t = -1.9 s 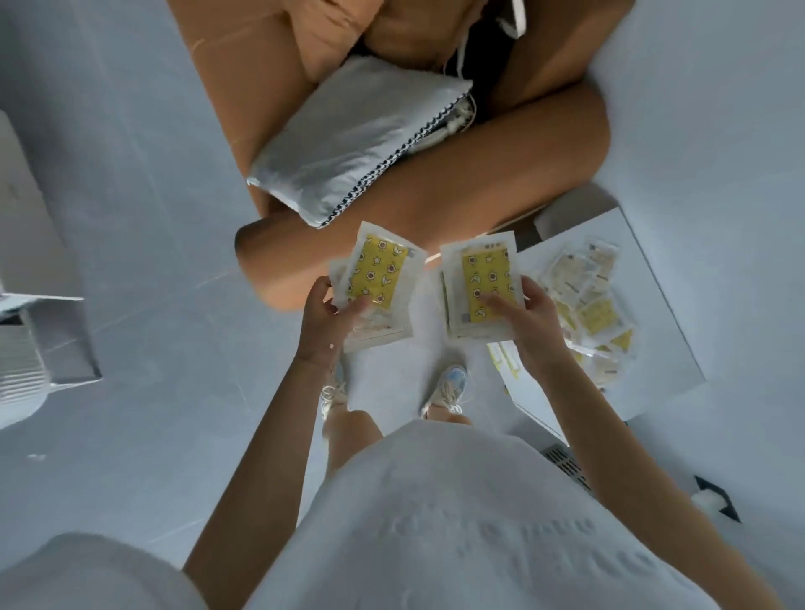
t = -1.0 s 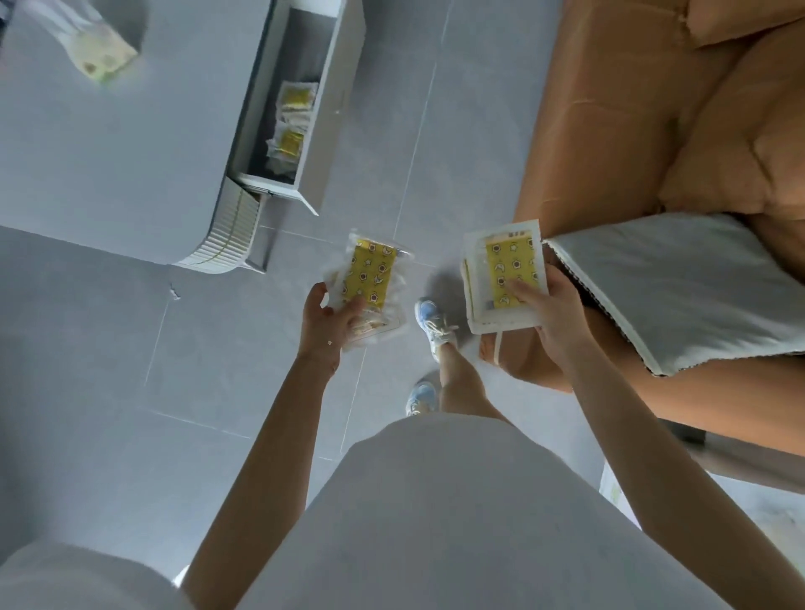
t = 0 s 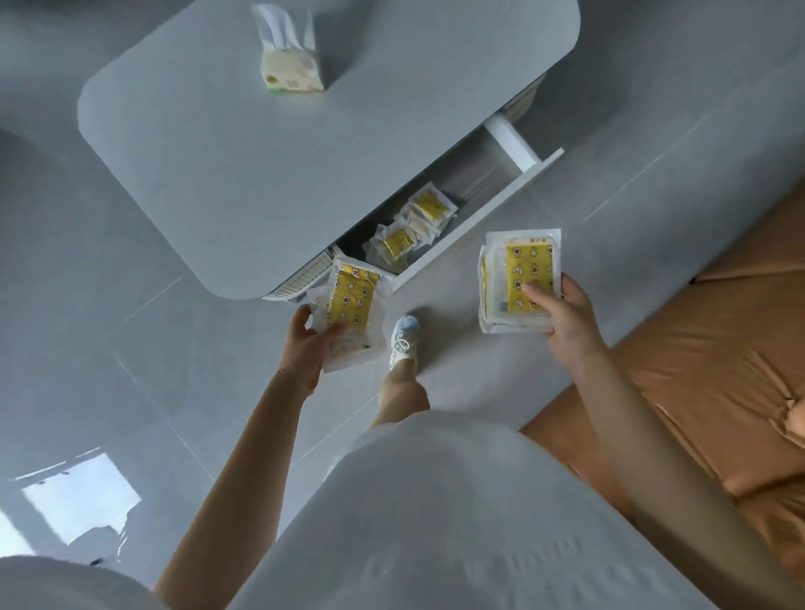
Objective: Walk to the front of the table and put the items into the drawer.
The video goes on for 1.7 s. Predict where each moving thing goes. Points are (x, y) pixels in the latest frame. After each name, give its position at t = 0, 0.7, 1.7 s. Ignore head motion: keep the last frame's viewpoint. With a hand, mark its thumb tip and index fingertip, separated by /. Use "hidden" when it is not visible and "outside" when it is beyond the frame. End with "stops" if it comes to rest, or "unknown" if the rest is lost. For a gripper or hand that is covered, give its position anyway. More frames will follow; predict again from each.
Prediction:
bunch of clear packets with yellow contents: (351, 308) (374, 237) (391, 231)
stack of yellow patterned packets: (521, 280) (476, 164) (426, 209)
left hand: (348, 324)/(330, 308) (373, 244)/(355, 243) (389, 239)/(373, 242)
right hand: (519, 288)/(523, 276) (478, 168)/(477, 161) (431, 213)/(438, 196)

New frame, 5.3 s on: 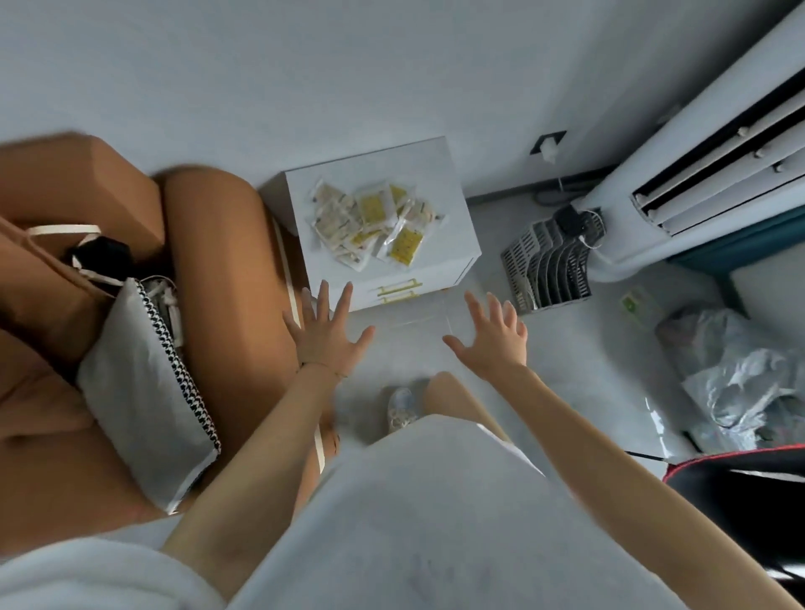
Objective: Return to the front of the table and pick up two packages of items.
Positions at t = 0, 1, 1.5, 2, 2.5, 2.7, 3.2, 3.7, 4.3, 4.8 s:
bunch of clear packets with beige labels: (335, 220) (335, 220) (335, 220) (336, 209) (336, 213) (335, 215) (336, 218) (348, 227) (348, 239) (347, 261)
bunch of yellow patterned packets: (372, 208) (372, 208) (372, 208) (375, 202) (376, 187) (387, 182) (403, 178) (404, 193) (414, 186) (392, 219)
left hand: (371, 323)/(347, 282) (345, 220)/(316, 195) (340, 211)/(312, 182) (341, 204)/(311, 191) (334, 202)/(312, 201) (326, 203)/(315, 199) (328, 205)/(318, 204) (346, 212)/(337, 216) (340, 227)/(332, 229) (336, 246)/(328, 249)
right hand: (447, 334)/(471, 291) (387, 200)/(413, 179) (384, 205)/(402, 189) (377, 198)/(401, 189) (386, 187)/(390, 185) (396, 186)/(394, 185) (412, 181)/(409, 183) (416, 191)/(413, 192) (424, 188)/(424, 186) (399, 216)/(400, 207)

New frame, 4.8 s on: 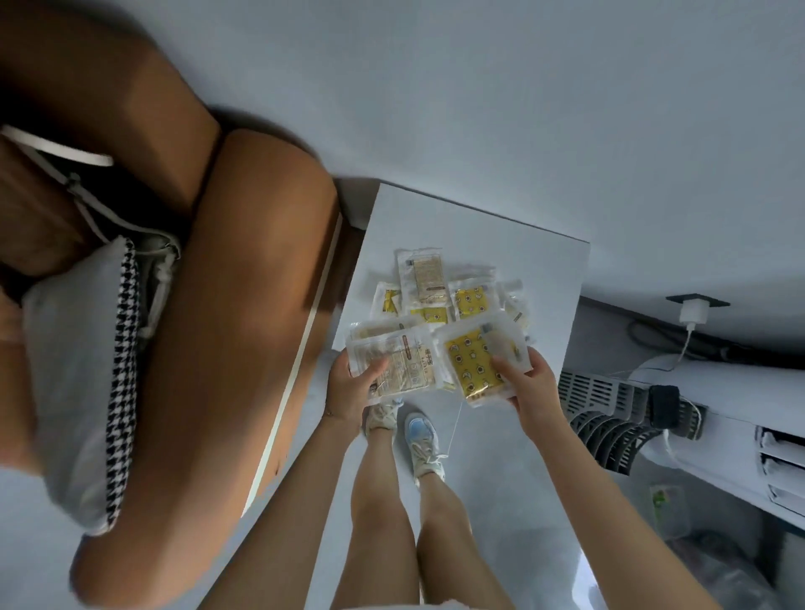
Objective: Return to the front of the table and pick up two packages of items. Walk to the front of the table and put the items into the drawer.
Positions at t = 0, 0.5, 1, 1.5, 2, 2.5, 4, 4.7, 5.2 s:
bunch of clear packets with beige labels: (394, 360) (235, 508) outside outside outside outside outside outside outside
bunch of yellow patterned packets: (479, 360) (329, 480) outside outside outside outside outside outside hidden
left hand: (391, 358)/(378, 343) (229, 521)/(205, 508) outside outside outside outside outside outside outside
right hand: (491, 360)/(498, 346) (342, 466)/(348, 443) outside outside outside outside outside outside outside

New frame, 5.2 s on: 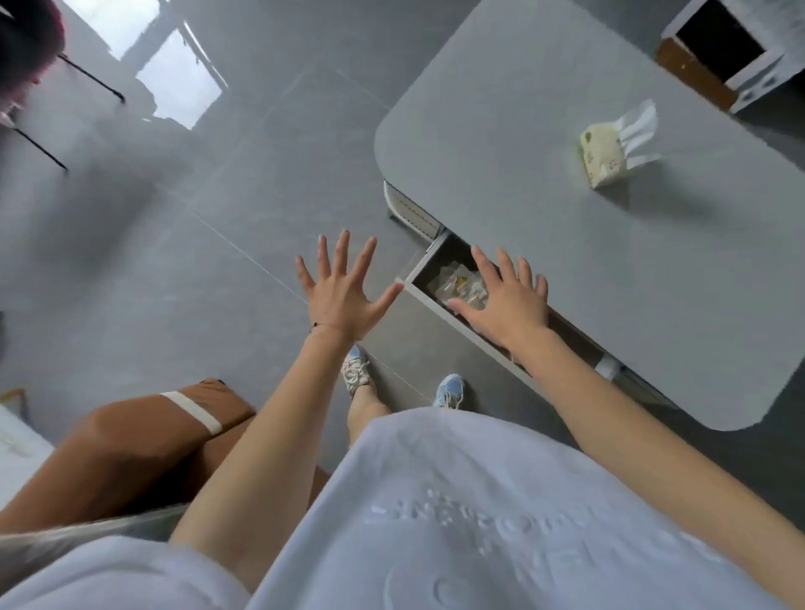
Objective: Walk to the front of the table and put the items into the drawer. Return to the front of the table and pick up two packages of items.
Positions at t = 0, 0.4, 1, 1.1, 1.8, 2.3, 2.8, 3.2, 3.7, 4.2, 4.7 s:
left hand: (402, 281)/(372, 235) (150, 259)/(104, 226) outside outside outside outside outside outside outside outside outside
right hand: (451, 296)/(479, 242) (201, 249)/(208, 184) outside outside outside outside outside outside outside outside outside

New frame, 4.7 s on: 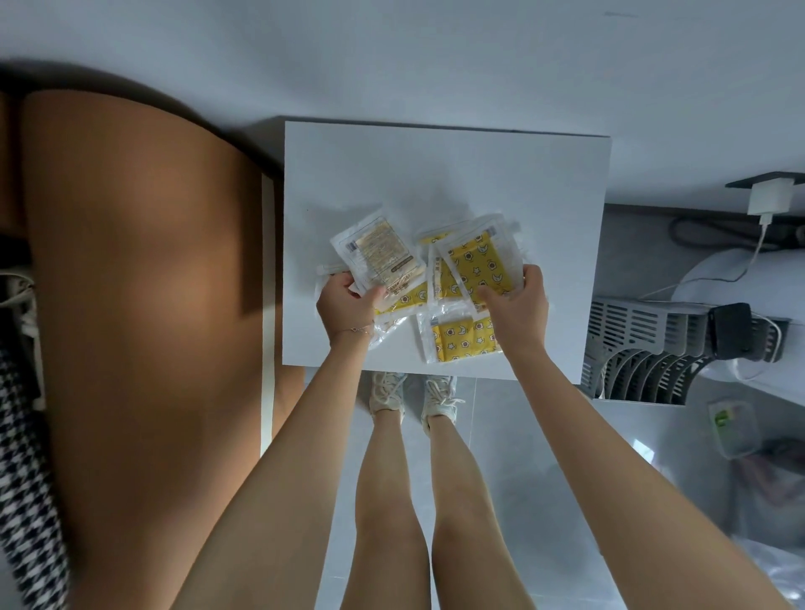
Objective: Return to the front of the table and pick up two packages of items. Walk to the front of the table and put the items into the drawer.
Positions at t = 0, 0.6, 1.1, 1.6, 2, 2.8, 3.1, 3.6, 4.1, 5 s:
beige-labelled packet bunched with a yellow packet: (382, 260) (389, 256) (353, 283) (264, 461) outside outside outside outside outside outside
pair of yellow patterned packets: (481, 264) (481, 266) (476, 309) (392, 443) outside outside outside outside outside outside
left hand: (383, 283)/(371, 282) (355, 269)/(357, 272) (326, 301)/(315, 306) (231, 503)/(209, 490) outside outside outside outside outside outside
right hand: (480, 287)/(504, 272) (485, 290)/(507, 275) (483, 330)/(498, 308) (413, 453)/(433, 415) outside/(215, 597) outside outside outside outside outside

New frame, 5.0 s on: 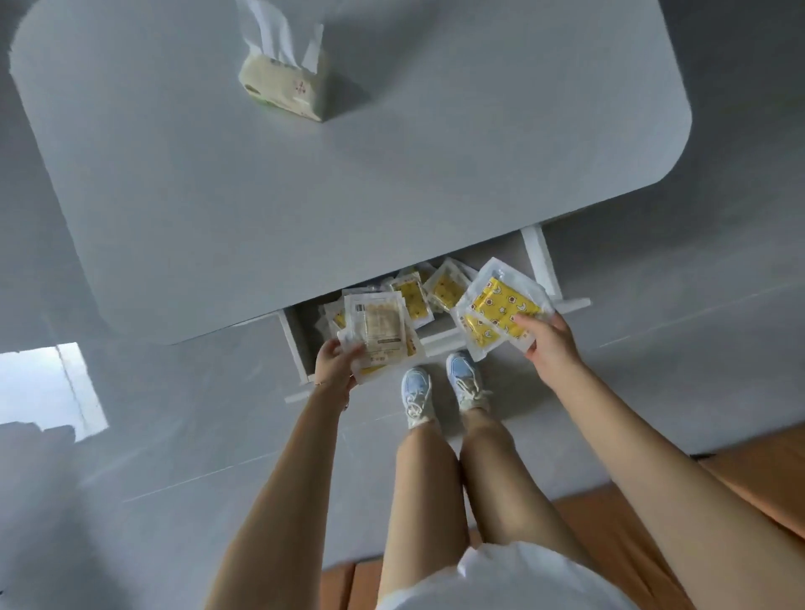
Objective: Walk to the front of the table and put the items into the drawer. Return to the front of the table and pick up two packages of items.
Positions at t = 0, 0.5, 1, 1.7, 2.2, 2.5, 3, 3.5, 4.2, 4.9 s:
beige-labelled packet bunched with a yellow packet: (380, 330) (385, 310) (360, 326) (360, 326) hidden hidden hidden hidden hidden hidden
pair of yellow patterned packets: (502, 308) (444, 287) (433, 294) (341, 438) hidden hidden hidden hidden hidden hidden
left hand: (367, 345)/(356, 340) (371, 316)/(363, 312) (357, 330)/(333, 313) (293, 535)/(210, 526) outside outside outside outside outside outside
right hand: (508, 317)/(518, 301) (448, 292)/(451, 283) (450, 302)/(459, 275) (345, 479)/(311, 393) outside outside outside outside outside outside

